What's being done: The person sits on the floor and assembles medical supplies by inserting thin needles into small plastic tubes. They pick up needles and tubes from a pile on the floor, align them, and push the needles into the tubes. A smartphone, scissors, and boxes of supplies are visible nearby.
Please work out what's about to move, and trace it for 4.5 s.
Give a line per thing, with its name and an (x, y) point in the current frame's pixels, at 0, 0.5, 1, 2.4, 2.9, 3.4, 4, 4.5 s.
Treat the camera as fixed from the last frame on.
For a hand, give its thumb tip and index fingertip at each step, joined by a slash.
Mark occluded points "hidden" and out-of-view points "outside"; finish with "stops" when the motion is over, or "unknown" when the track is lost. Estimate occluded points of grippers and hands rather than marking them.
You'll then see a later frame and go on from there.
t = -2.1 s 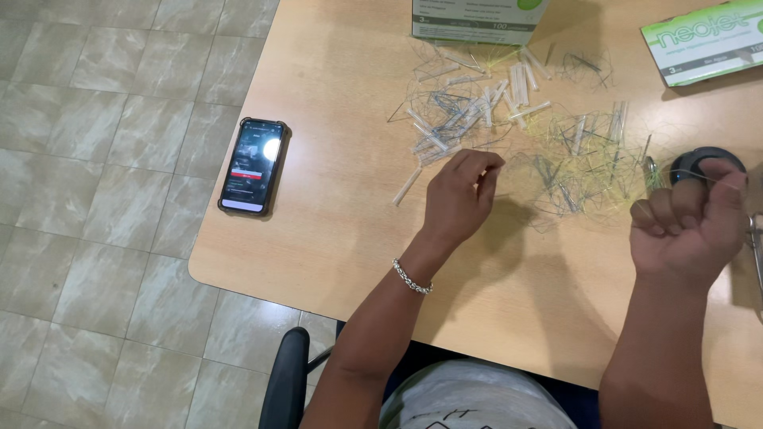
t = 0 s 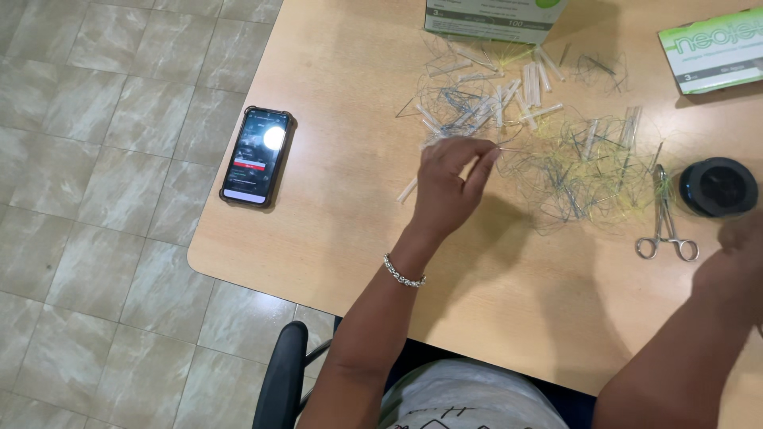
open green and white cardboard box: (492, 19) (492, 19) (492, 19) (492, 19) outside (628, 35) (707, 55) (604, 157)
needle with yellow thread: (505, 147) (560, 212) (547, 187) (531, 170) (524, 167) (506, 175) (512, 163) hidden
left hand: (495, 154)/(497, 157) (545, 202)/(551, 206) (529, 184)/(536, 193) (527, 171)/(523, 170) (518, 169)/(517, 164) (502, 173)/(503, 178) (494, 172)/(511, 162) (507, 181)/(503, 176)

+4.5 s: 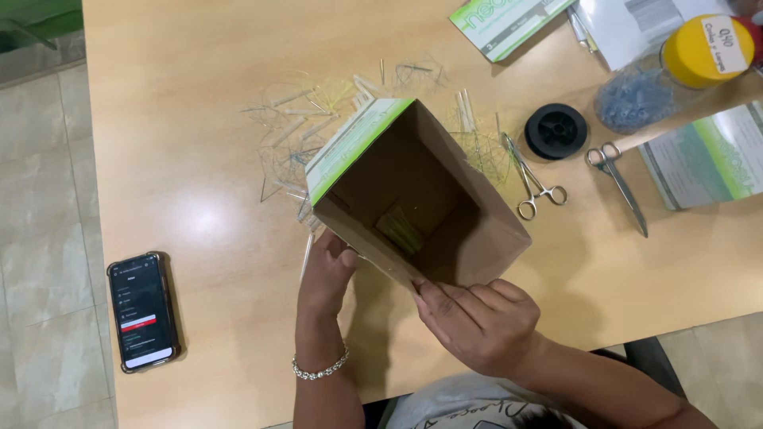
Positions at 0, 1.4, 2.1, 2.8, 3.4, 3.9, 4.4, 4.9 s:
open green and white cardboard box: (415, 200) (413, 200) (415, 201) (398, 186) (444, 8) outside (301, 45) (301, 45)
needle with yellow thread: hidden hidden hidden hidden (359, 203) (356, 218) (386, 233) (415, 260)
left hand: (353, 254)/(366, 225) (410, 291)/(364, 186) (413, 289)/(368, 187) (392, 263)/(354, 191) (351, 223)/(353, 200) (352, 219)/(353, 210) (381, 231)/(371, 217) (418, 255)/(419, 241)
right hand: (414, 291)/(422, 285) (418, 246)/(419, 226) (405, 239)/(400, 217) (397, 294)/(395, 262) (471, 40)/(482, 37) (355, 11)/(345, 3) (391, 212)/(363, 205) (422, 231)/(418, 227)

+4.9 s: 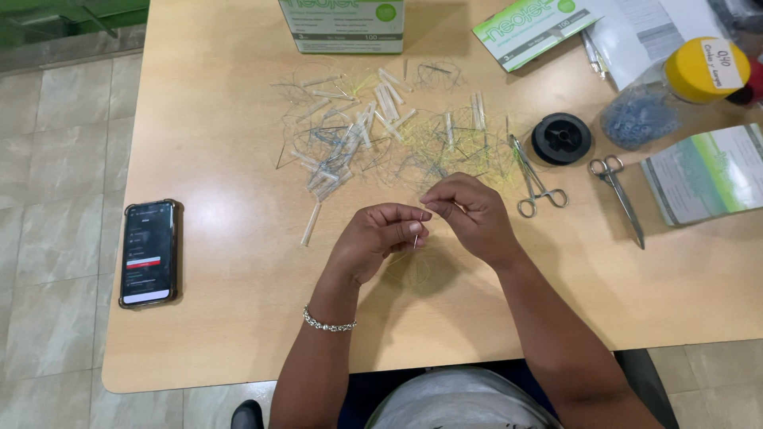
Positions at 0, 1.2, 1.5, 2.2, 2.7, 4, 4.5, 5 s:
needle with yellow thread: (417, 232) (374, 212) (367, 205) (390, 188) (424, 205) (416, 232) (383, 189) (411, 195)
left hand: (421, 229)/(424, 219) (367, 197)/(366, 177) (361, 193)/(357, 170) (389, 199)/(384, 180) (412, 216)/(421, 204) (415, 244)/(422, 220) (387, 200)/(378, 174) (408, 210)/(408, 191)
right hand: (427, 204)/(424, 199) (415, 211)/(418, 202) (405, 215)/(402, 218) (427, 214)/(423, 221) (440, 202)/(438, 209) (429, 206)/(425, 211) (411, 226)/(410, 223) (427, 217)/(425, 215)

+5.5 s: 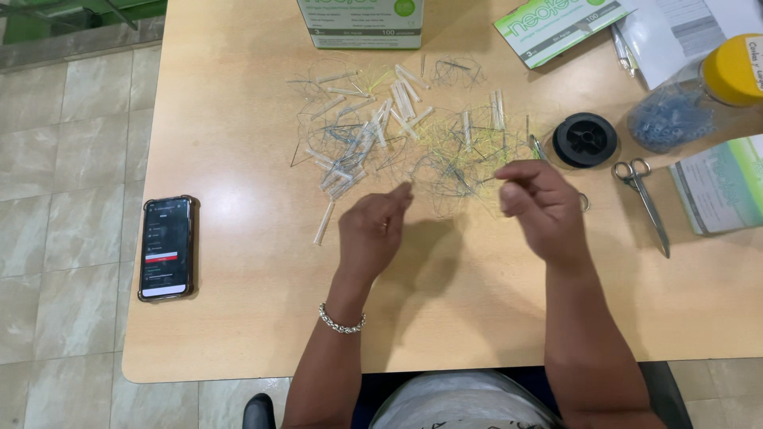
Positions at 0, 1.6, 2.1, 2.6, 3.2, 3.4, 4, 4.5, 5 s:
needle with yellow thread: (412, 181) (382, 173) (364, 166) (265, 174) (449, 240) (491, 242) (436, 223) (303, 185) (337, 177)
tangle of yellow and dark threads: (467, 160) (467, 160) (467, 160) (487, 171) (527, 194) stops
left hand: (407, 200)/(411, 190) (387, 185)/(384, 171) (362, 178)/(361, 167) (277, 176)/(256, 164) (464, 248)/(470, 224) (482, 262)/(483, 272) (424, 240)/(434, 225) (309, 201)/(300, 183) (345, 184)/(334, 155)
right hand: (509, 189)/(501, 177) (505, 251)/(504, 273) unknown

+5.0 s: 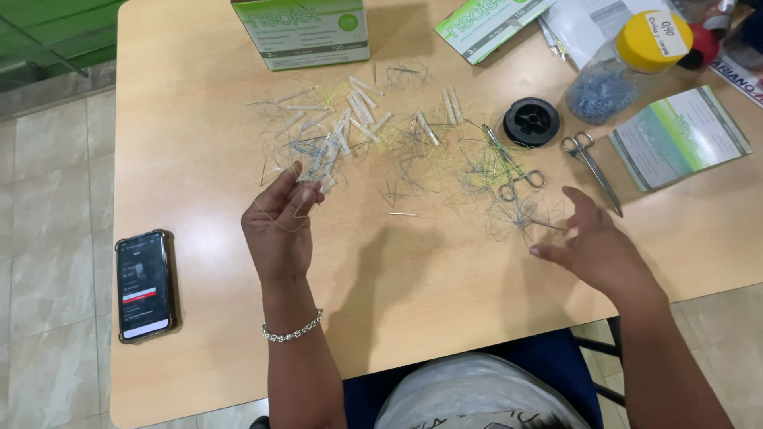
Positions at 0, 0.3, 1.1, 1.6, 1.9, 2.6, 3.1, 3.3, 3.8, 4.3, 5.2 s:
needle with yellow thread: (303, 188) (272, 194) (292, 193) (350, 187) (364, 195) (383, 195) (353, 197) (364, 195) (373, 203) (398, 222) (388, 225)
tangle of yellow and dark threads: (495, 185) (474, 178) (441, 143) stops
left hand: (311, 194)/(297, 169) (284, 202)/(268, 178) (298, 205)/(281, 182) (346, 198)/(352, 182) (367, 203)/(369, 193) (380, 210)/(382, 198) (363, 202)/(354, 182) (376, 202)/(366, 184) (385, 219)/(379, 194) (399, 234)/(398, 214) (386, 233)/(395, 213)
right hand: (533, 248)/(567, 187) (502, 197)/(499, 187) (392, 228)/(373, 213) (372, 230)/(372, 174) (419, 184)/(408, 182) (430, 192)/(431, 191) (377, 250)/(380, 225) (371, 231)/(372, 216) (372, 229)/(374, 220) (466, 148)/(459, 136) (406, 215)/(389, 196)

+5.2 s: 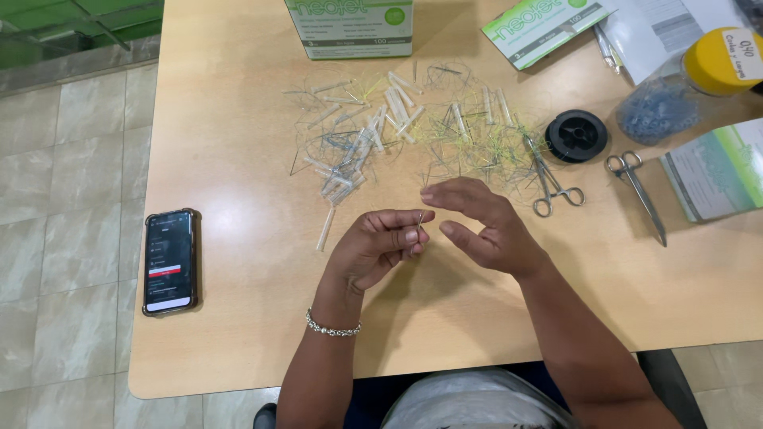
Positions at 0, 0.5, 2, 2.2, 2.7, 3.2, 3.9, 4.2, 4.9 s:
needle with yellow thread: (418, 229) (422, 226) (425, 199) (414, 195) (422, 224) (426, 245) (404, 229) (413, 222) (426, 233)
left hand: (416, 237)/(427, 217) (419, 239)/(426, 217) (414, 211)/(430, 198) (406, 208)/(417, 191) (425, 235)/(426, 213) (428, 256)/(436, 231) (404, 247)/(413, 222) (418, 238)/(422, 212) (428, 250)/(434, 224)
right hand: (442, 222)/(426, 201) (433, 206)/(426, 202) (431, 214)/(429, 210) (442, 208)/(435, 195) (456, 200)/(438, 199) (465, 221)/(449, 206) (546, 198)/(538, 191) (481, 192)/(470, 178) (437, 213)/(435, 206)

